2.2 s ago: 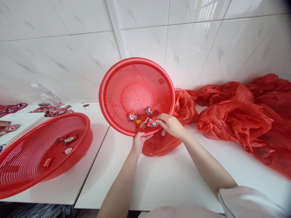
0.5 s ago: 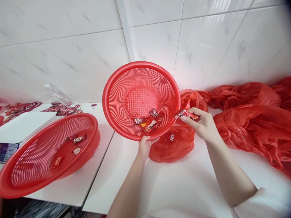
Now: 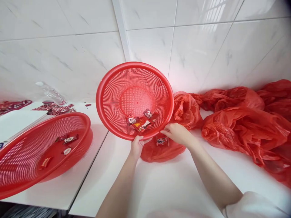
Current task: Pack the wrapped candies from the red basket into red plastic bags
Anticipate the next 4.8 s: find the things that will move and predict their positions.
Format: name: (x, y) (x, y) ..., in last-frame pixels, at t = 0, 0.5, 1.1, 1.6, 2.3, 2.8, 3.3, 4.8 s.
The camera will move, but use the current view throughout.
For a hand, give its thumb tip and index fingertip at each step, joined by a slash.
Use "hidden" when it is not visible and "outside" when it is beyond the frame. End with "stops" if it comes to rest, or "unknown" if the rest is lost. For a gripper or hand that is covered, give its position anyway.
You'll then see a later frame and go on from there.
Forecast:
red perforated plastic basket: (135, 101) (159, 104) (136, 99) (136, 100) (136, 100) (146, 97) (140, 98) (145, 97)
red candy packet with yellow and white print: (143, 126) (149, 128) (159, 128) (161, 130) (161, 138) (153, 154) stops
dark red candy with white emblem: (132, 121) (132, 121) (132, 121) (132, 121) (132, 121) (132, 121) (132, 121) (157, 126)
dark red candy with round gold marks: hidden hidden (140, 128) (140, 128) (140, 128) (144, 129) hidden (163, 150)
left hand: (143, 135)/(145, 130) (154, 142)/(156, 136) (142, 136)/(145, 132) (142, 136)/(145, 132) (141, 136)/(144, 131) (147, 140)/(149, 133) (144, 137)/(148, 134) (146, 138)/(150, 134)
right hand: (161, 131)/(165, 136) (155, 132)/(151, 125) (158, 126)/(155, 123) (164, 115)/(156, 121) (160, 121)/(169, 133) (149, 138)/(145, 125) (151, 132)/(149, 124) (159, 120)/(157, 121)

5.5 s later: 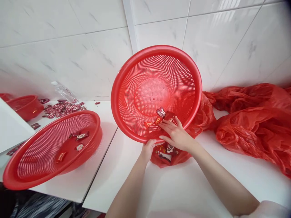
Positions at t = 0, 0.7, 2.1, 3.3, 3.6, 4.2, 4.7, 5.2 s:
red perforated plastic basket: (156, 95) (151, 95) (152, 95) (148, 95) (154, 96) (143, 97) (148, 97) (150, 96)
small red candy with gold print: (149, 124) (149, 124) (163, 127) hidden hidden hidden hidden hidden
dark red candy packet: (169, 116) (169, 116) (169, 116) (165, 121) (165, 124) (173, 128) (185, 128) (186, 131)
left hand: (157, 140)/(158, 133) (154, 138)/(157, 132) (154, 138)/(156, 131) (153, 137)/(157, 132) (155, 138)/(159, 133) (151, 136)/(156, 133) (152, 137)/(155, 131) (154, 137)/(156, 133)
right hand: (161, 136)/(158, 125) (164, 133)/(163, 135) (163, 130)/(163, 131) (164, 133)/(163, 132) (163, 141)/(160, 125) (170, 131)/(166, 128) (179, 112)/(180, 125) (185, 110)/(181, 130)

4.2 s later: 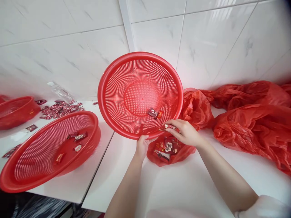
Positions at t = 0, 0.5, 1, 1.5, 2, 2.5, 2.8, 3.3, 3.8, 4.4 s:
red perforated plastic basket: (140, 96) (145, 96) (147, 96) (147, 96) (146, 96) (158, 94) (150, 97) (146, 96) (165, 94) (140, 96)
small red candy with orange print: (160, 114) (160, 114) (160, 114) (160, 114) (160, 114) (166, 118) (163, 127) (165, 137) (173, 152) (173, 152)
dark red candy packet: (170, 127) (182, 126) (183, 129) (182, 130) (177, 132) (175, 145) hidden hidden hidden hidden
maroon and white wrapped candy: (153, 113) (153, 113) (153, 113) (153, 113) (153, 113) (153, 113) (153, 113) (153, 113) (166, 116) (166, 136)
left hand: (149, 135)/(153, 132) (150, 136)/(153, 130) (151, 137)/(154, 133) (151, 136)/(155, 131) (151, 136)/(155, 132) (155, 138)/(157, 132) (152, 137)/(155, 129) (151, 136)/(155, 132) (158, 140)/(161, 135) (148, 135)/(153, 130)
right hand: (167, 130)/(164, 127) (176, 111)/(177, 123) (182, 109)/(178, 128) (183, 110)/(173, 130) (176, 119)/(170, 133) (162, 131)/(163, 118) (164, 127)/(160, 127) (166, 133)/(163, 137) (165, 126)/(163, 115) (166, 133)/(158, 134)

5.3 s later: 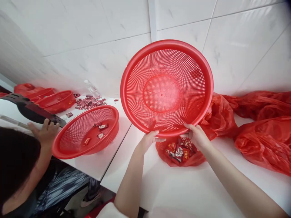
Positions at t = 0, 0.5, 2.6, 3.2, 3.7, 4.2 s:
red perforated plastic basket: (166, 89) (166, 105) (64, 158) (87, 142) (87, 146) (87, 146)
red perforated plastic basket with a few candies: (87, 131) (87, 131) hidden (149, 110) stops
left hand: (159, 132)/(164, 129) (116, 138)/(118, 135) unknown
right hand: (183, 125)/(181, 124) (182, 131)/(181, 133) (114, 153)/(109, 158) (113, 145)/(109, 149) (191, 142)/(185, 135) (212, 133)/(205, 128)

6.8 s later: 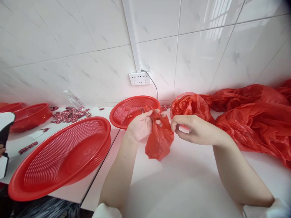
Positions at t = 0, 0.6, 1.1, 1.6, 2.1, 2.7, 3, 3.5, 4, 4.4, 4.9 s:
red plastic bag for candies: (159, 138) (158, 137) (158, 147) (160, 143) (172, 138) (172, 141) (172, 141) (207, 113) outside outside outside
large crumpled red plastic bag: (254, 127) (254, 127) (254, 127) (254, 127) (254, 127) (254, 127) (254, 127) (254, 127) (254, 127) (254, 127) (232, 127)
left hand: (154, 112)/(160, 114) (158, 116)/(164, 126) (163, 121)/(169, 131) (147, 118)/(143, 121) (127, 106)/(130, 124) (142, 117)/(143, 123) (146, 118)/(144, 121) (146, 120)/(144, 122) (149, 121)/(146, 121) (151, 120)/(148, 122) (150, 122)/(147, 125)
right hand: (180, 133)/(176, 134) (172, 119)/(168, 114) (170, 124)/(166, 123) (175, 112)/(181, 124) (213, 88)/(209, 109) (192, 102)/(197, 111) (164, 143)/(165, 133) (219, 107)/(205, 101) outside (269, 99)/(266, 97) (208, 124)/(209, 109)

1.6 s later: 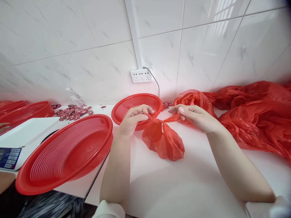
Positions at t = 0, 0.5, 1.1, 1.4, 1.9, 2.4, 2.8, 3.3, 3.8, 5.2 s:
red plastic bag for candies: (164, 140) (176, 135) (176, 139) (175, 139) (212, 110) outside outside outside outside hidden
large crumpled red plastic bag: (255, 125) (255, 125) (255, 125) (255, 125) (255, 125) (255, 125) (255, 125) (237, 125) (247, 97) (231, 107)
small crumpled red plastic bag: hidden hidden hidden (210, 98) (210, 98) (210, 98) (210, 98) (210, 98) (210, 98) (197, 106)
left hand: (149, 115)/(146, 118) (130, 103)/(132, 121) (144, 114)/(145, 121) (148, 115)/(146, 118) (149, 117)/(146, 119) (151, 118)/(148, 119) (153, 118)/(150, 120) (152, 120)/(149, 122) (152, 121)/(149, 123) (150, 120)/(147, 124)
right hand: (179, 108)/(185, 121) (219, 84)/(214, 106) (196, 99)/(201, 108) (167, 140)/(167, 130) (224, 104)/(210, 98) outside (278, 96)/(274, 94) (212, 122)/(212, 106) (237, 99)/(265, 83) (193, 102)/(194, 99)

